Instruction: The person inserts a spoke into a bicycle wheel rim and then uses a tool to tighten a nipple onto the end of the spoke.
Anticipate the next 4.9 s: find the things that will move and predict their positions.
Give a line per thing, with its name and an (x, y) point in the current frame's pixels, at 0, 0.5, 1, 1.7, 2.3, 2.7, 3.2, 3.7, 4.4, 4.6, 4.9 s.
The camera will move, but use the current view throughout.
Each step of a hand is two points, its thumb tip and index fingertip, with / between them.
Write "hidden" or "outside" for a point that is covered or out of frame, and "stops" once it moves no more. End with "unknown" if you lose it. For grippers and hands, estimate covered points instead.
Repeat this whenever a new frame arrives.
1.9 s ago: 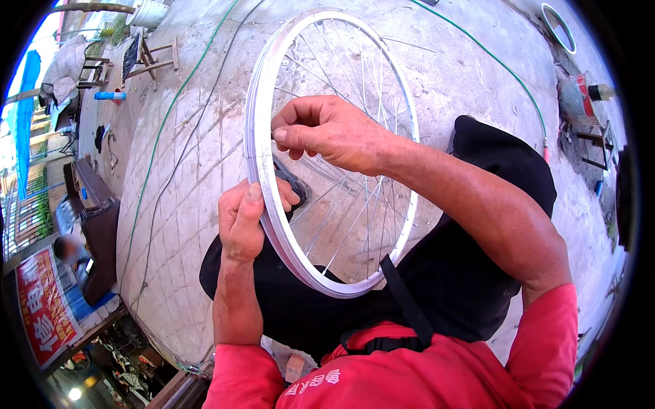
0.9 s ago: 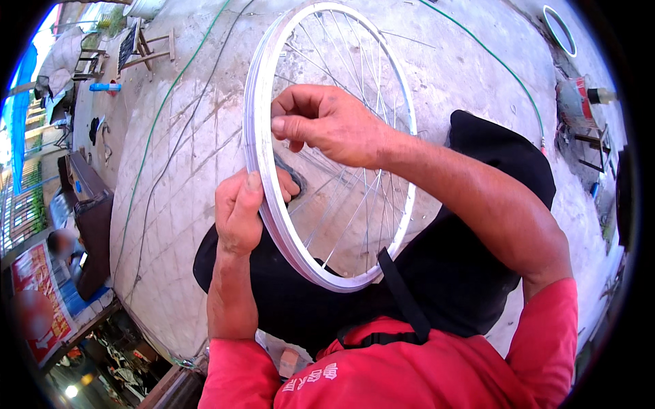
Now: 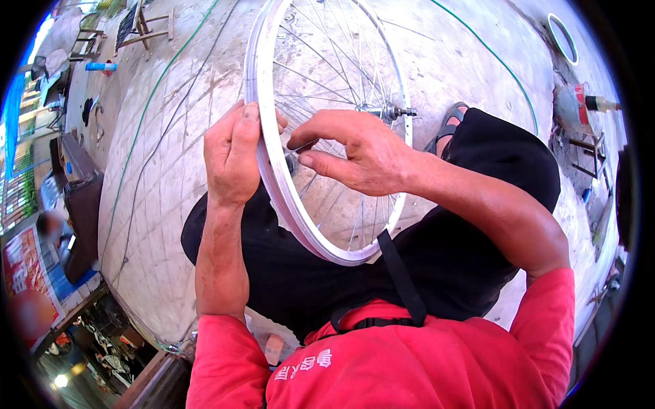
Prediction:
silver spoked bicycle wheel: (343, 115) (346, 110) (339, 108) (378, 105) (339, 28) (345, 45) (366, 63) stops
small round metal spoke wrench: hidden hidden hidden hidden hidden hidden (387, 150) (403, 151) stops
left hand: (245, 107)/(277, 124) (248, 106)/(278, 122) (247, 90)/(279, 109) (281, 53)/(323, 67) (399, 126)/(384, 110) (399, 151)/(389, 146) (383, 146)/(384, 140) (402, 145)/(407, 141) (400, 142)/(401, 140) (399, 144)/(402, 141) (402, 151)/(405, 140)
right hand: (308, 162)/(296, 147) (294, 157)/(290, 154) (286, 148)/(286, 142) outside outside (410, 41)/(406, 31) (429, 68)/(426, 54) (425, 71)/(422, 59) (421, 73)/(416, 62) (420, 74)/(417, 62) (417, 78)/(415, 65)

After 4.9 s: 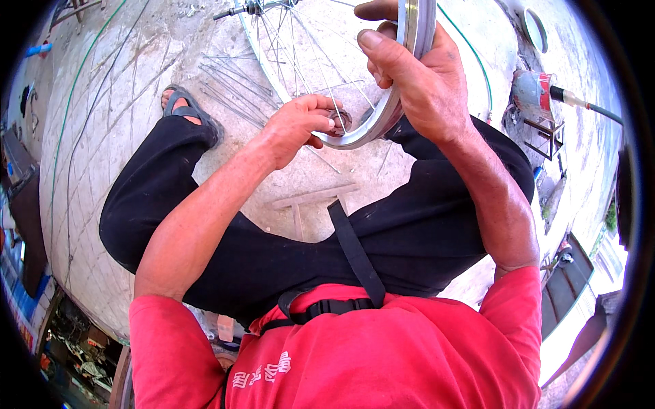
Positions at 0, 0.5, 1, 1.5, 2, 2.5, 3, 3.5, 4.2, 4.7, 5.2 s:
small round metal spoke wrench: (340, 122) (343, 122) (338, 117) (323, 123) (331, 123) (335, 126) (336, 120) (334, 122) (341, 121) (330, 124) (333, 125)
left hand: (334, 125)/(340, 111) (335, 129)/(340, 114) (332, 122)/(336, 111) (323, 120)/(329, 112) (331, 137)/(336, 115) (336, 133)/(337, 116) (335, 125)/(335, 109) (335, 126)/(334, 112) (333, 127)/(339, 108) (324, 121)/(331, 111) (326, 115)/(337, 115)
right hand: (361, 41)/(360, 25) (356, 49)/(354, 31) stops

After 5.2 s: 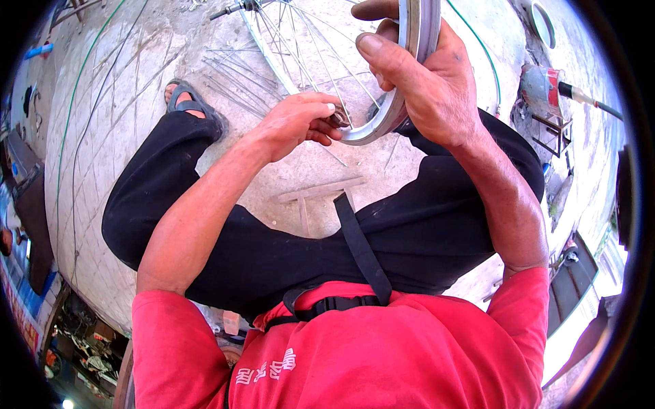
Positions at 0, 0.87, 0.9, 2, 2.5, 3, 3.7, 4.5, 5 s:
silver spoked bicycle wheel: (291, 15) (285, 15) (285, 16) (275, 19) (257, 10) (247, 20) (243, 24) (243, 26) (226, 34)
small round metal spoke wrench: (339, 118) (345, 115) (345, 115) (349, 117) (350, 116) (345, 120) (343, 126) (351, 115) (352, 113)
left hand: (331, 107)/(343, 107) (341, 107)/(348, 104) (341, 107)/(347, 105) (341, 116)/(352, 105) (347, 124)/(360, 113) (348, 118)/(357, 118) (351, 122)/(357, 121) (348, 124)/(347, 132) (350, 119)/(349, 126)
right hand: (361, 43)/(360, 24) (362, 49)/(358, 29) (362, 49)/(358, 30) (362, 54)/(351, 24) (367, 54)/(355, 30) (344, 62)/(339, 35) (334, 77)/(325, 42) (354, 64)/(340, 40) (340, 76)/(319, 48)

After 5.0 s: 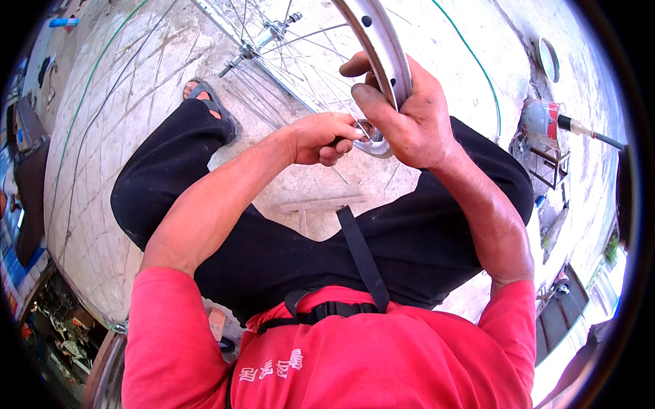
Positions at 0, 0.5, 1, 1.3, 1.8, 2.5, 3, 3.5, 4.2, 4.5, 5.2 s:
silver spoked bicycle wheel: (272, 41) (284, 35) (297, 29) (302, 26) (298, 29) (272, 9) (259, 13) (268, 11) (272, 12) (271, 14) (289, 37)
small round metal spoke wrench: (363, 131) (364, 130) (359, 128) (355, 128) (356, 128) (350, 131) (356, 125) (350, 130) (351, 123) (352, 123) (359, 136)
left hand: (361, 135)/(359, 142) (365, 132)/(366, 138) (355, 139)/(360, 140) (357, 131)/(358, 139) (352, 135)/(364, 132) (355, 130)/(353, 136) (353, 135)/(356, 134) (361, 114)/(355, 131) (350, 129)/(359, 128) (353, 128)/(350, 126) (354, 140)/(365, 131)
right hand: (364, 92)/(348, 67) (373, 76)/(362, 57) (379, 65)/(370, 47) (382, 59)/(374, 44) (372, 64)/(363, 48) (356, 74)/(352, 58) (356, 79)/(352, 62) (354, 75)/(353, 58) (362, 66)/(359, 53) (362, 68)/(359, 50) (376, 70)/(370, 48)

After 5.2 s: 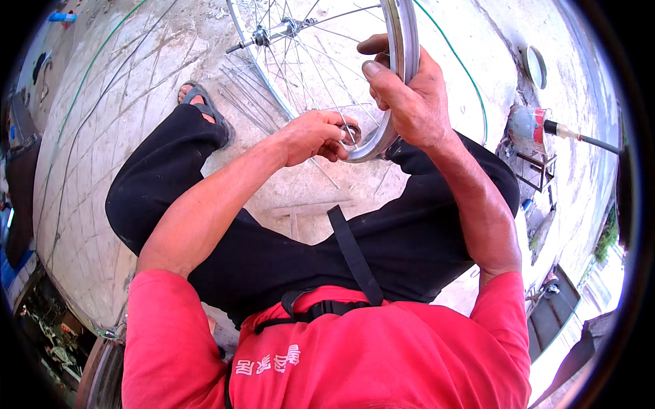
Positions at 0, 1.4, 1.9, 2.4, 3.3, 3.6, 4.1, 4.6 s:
small round metal spoke wrench: (350, 134) (314, 131) (323, 133) (323, 133) (314, 134) (314, 151) hidden hidden
left hand: (346, 137)/(356, 130) (313, 134)/(311, 129) (323, 134)/(324, 130) (322, 132)/(323, 133) (316, 130)/(318, 129) (330, 135)/(323, 141) (326, 142)/(313, 147) (325, 142)/(318, 147)
right hand: (370, 68)/(364, 49) (376, 56)/(367, 41) (372, 57)/(366, 42) (367, 54)/(366, 43) (368, 55)/(363, 41) (366, 54)/(361, 40) (362, 57)/(358, 44) (360, 55)/(357, 43)

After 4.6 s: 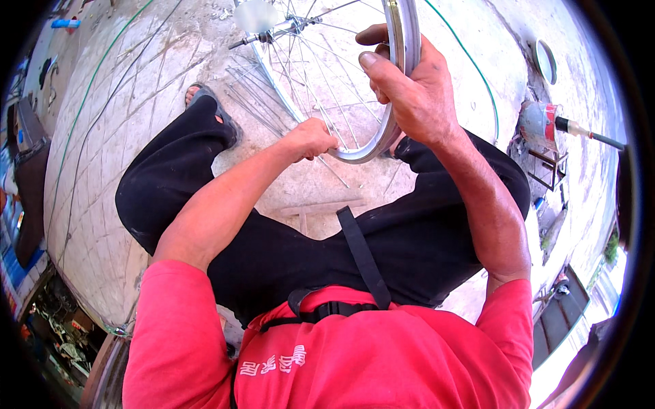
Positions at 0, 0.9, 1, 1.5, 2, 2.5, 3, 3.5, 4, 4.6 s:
silver spoked bicycle wheel: (293, 34) (291, 33) (291, 33) (290, 33) (289, 42) (287, 37) (282, 38) (283, 37) (287, 35) (309, 41)
left hand: (335, 146)/(328, 151) (335, 145)/(326, 149) (333, 144)/(324, 150) (334, 146)/(326, 150) (356, 156)/(350, 159) (350, 150)/(344, 154) (352, 152)/(348, 155) (318, 139)/(316, 138) (325, 139)/(319, 138) (368, 159)/(363, 163)
right hand: (365, 61)/(362, 46) (362, 61)/(358, 45) (360, 62)/(358, 47) (359, 62)/(357, 45) (355, 34)/(357, 27) (343, 16)/(347, 13) (338, 18)/(337, 14) (345, 5)/(348, 3) (340, 8)/(345, 9) outside

